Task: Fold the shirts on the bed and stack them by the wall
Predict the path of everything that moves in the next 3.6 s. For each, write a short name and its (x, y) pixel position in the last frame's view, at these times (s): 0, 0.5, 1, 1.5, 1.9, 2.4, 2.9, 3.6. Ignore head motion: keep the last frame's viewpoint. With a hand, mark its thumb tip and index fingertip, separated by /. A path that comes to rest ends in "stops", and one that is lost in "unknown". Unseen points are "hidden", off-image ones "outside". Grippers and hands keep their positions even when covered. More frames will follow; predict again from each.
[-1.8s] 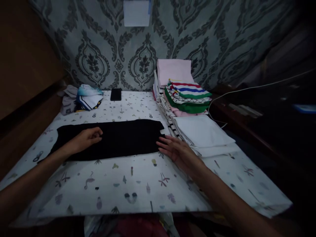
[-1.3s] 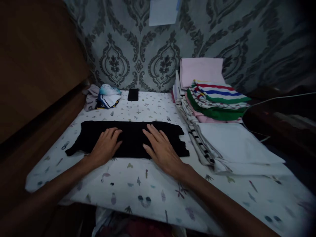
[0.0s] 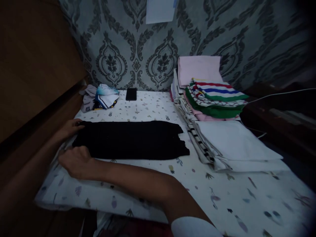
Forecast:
black shirt: (129, 140) (146, 139) (152, 140) (148, 140) (149, 141) (168, 144) (171, 137) (171, 142)
left hand: (86, 126)/(84, 124) (124, 120)/(124, 116) (129, 134)/(132, 127) (114, 132)/(113, 125) (131, 130)/(124, 123) (163, 133)/(162, 129) (170, 148)/(171, 136) (166, 140)/(158, 132)
right hand: (67, 161)/(63, 159) (123, 146)/(127, 142) (139, 140)/(133, 134) (125, 141)/(129, 129) (144, 125)/(139, 121) (171, 136)/(172, 122) (177, 125)/(176, 114) (169, 130)/(171, 123)

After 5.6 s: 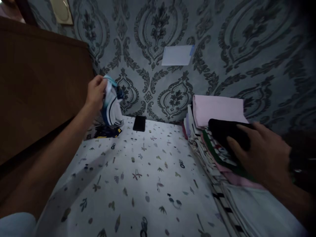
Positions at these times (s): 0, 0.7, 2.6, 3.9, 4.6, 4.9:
black shirt: (235, 136) (256, 146) stops
blue and white spider shirt: (112, 104) (150, 153) hidden outside (147, 202) (140, 195)
grey garment: (98, 121) (99, 119) (109, 124) stops
left hand: (109, 84)/(110, 87) (96, 103)/(96, 102) (83, 109)/(76, 121) (84, 221)/(84, 216) (128, 137)/(127, 134) (128, 134)/(123, 136)
right hand: (224, 135)/(229, 125) (157, 156)/(159, 166) (231, 140)/(235, 146) outside (194, 177)/(194, 173) (192, 170)/(190, 168)

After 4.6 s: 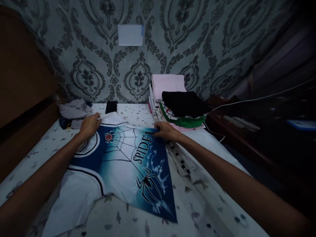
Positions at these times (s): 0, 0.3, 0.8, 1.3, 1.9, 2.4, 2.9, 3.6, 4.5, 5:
blue and white spider shirt: (121, 158) (115, 157) (115, 153) (118, 155) (117, 155) (117, 153) (118, 153) (115, 155) (108, 156) (112, 155)
left hand: (100, 120)/(99, 118) (101, 117)/(97, 121) (100, 113)/(99, 108) (133, 140)/(136, 137) (128, 123)/(129, 121) (127, 120)/(126, 119) (131, 124)/(133, 123) (127, 146)/(131, 138) (96, 170)/(98, 168) (94, 128)/(95, 128)
right hand: (155, 135)/(155, 133) (154, 131)/(152, 130) (156, 127)/(153, 121) (152, 126)/(153, 126) (153, 127)/(153, 126) (145, 128)/(143, 126) (147, 133)/(151, 127) (136, 150)/(135, 140) (117, 182)/(116, 176) (136, 142)/(132, 141)

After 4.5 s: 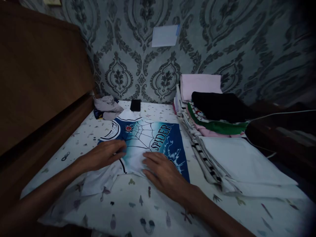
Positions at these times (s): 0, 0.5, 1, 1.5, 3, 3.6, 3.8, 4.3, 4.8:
blue and white spider shirt: (136, 146) (136, 148) (137, 147) (137, 155) (137, 157) (138, 154) stops
left hand: (126, 155)/(126, 155) (123, 121)/(123, 121) (127, 109)/(125, 108) (115, 135)/(113, 137) (132, 133)/(134, 126) (134, 134)/(134, 125) (131, 131)/(131, 122) (127, 134)/(128, 127) (141, 133)/(144, 136)
right hand: (143, 170)/(141, 165) (161, 140)/(156, 138) (175, 125)/(172, 123) (178, 148)/(171, 149) (132, 139)/(135, 129) (166, 142)/(172, 134) (156, 138)/(161, 128) (154, 144)/(150, 135) (176, 144)/(169, 144)

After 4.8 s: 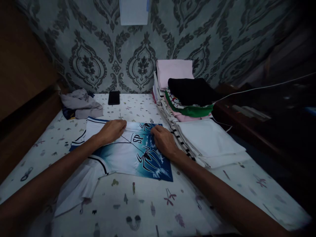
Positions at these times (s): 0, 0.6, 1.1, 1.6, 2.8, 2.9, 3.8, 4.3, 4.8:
left hand: (121, 129)/(124, 130) (122, 126)/(125, 125) (123, 130)/(126, 128) (116, 129)/(118, 129) (122, 126)/(124, 126) (122, 125)/(124, 126) (68, 160)/(78, 155) (69, 165)/(70, 169) (67, 181)/(67, 185)
right hand: (156, 133)/(149, 135) (162, 127)/(155, 125) (163, 133)/(155, 132) (133, 131)/(131, 131) (138, 133)/(137, 135) (138, 131)/(136, 129) (154, 180)/(148, 166) (164, 171)/(158, 171) (161, 164)/(157, 163)

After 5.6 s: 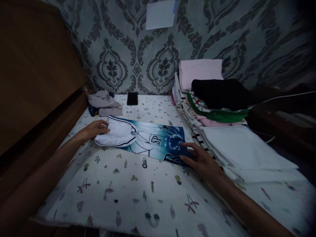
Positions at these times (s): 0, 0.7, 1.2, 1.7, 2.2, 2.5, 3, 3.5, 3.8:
left hand: (111, 131)/(109, 127) (113, 122)/(115, 119) (109, 127)/(108, 128) (125, 129)/(128, 125) (132, 136)/(133, 126) (143, 138)/(143, 136) (146, 139)/(145, 138) (134, 131)/(130, 119) (132, 131)/(129, 120)
right hand: (179, 154)/(179, 145) (182, 155)/(179, 146) (183, 151)/(179, 142) (169, 151)/(164, 140) (174, 151)/(171, 144) (180, 146)/(180, 147) (184, 140)/(183, 133) (151, 138)/(157, 128) (164, 141)/(171, 130)

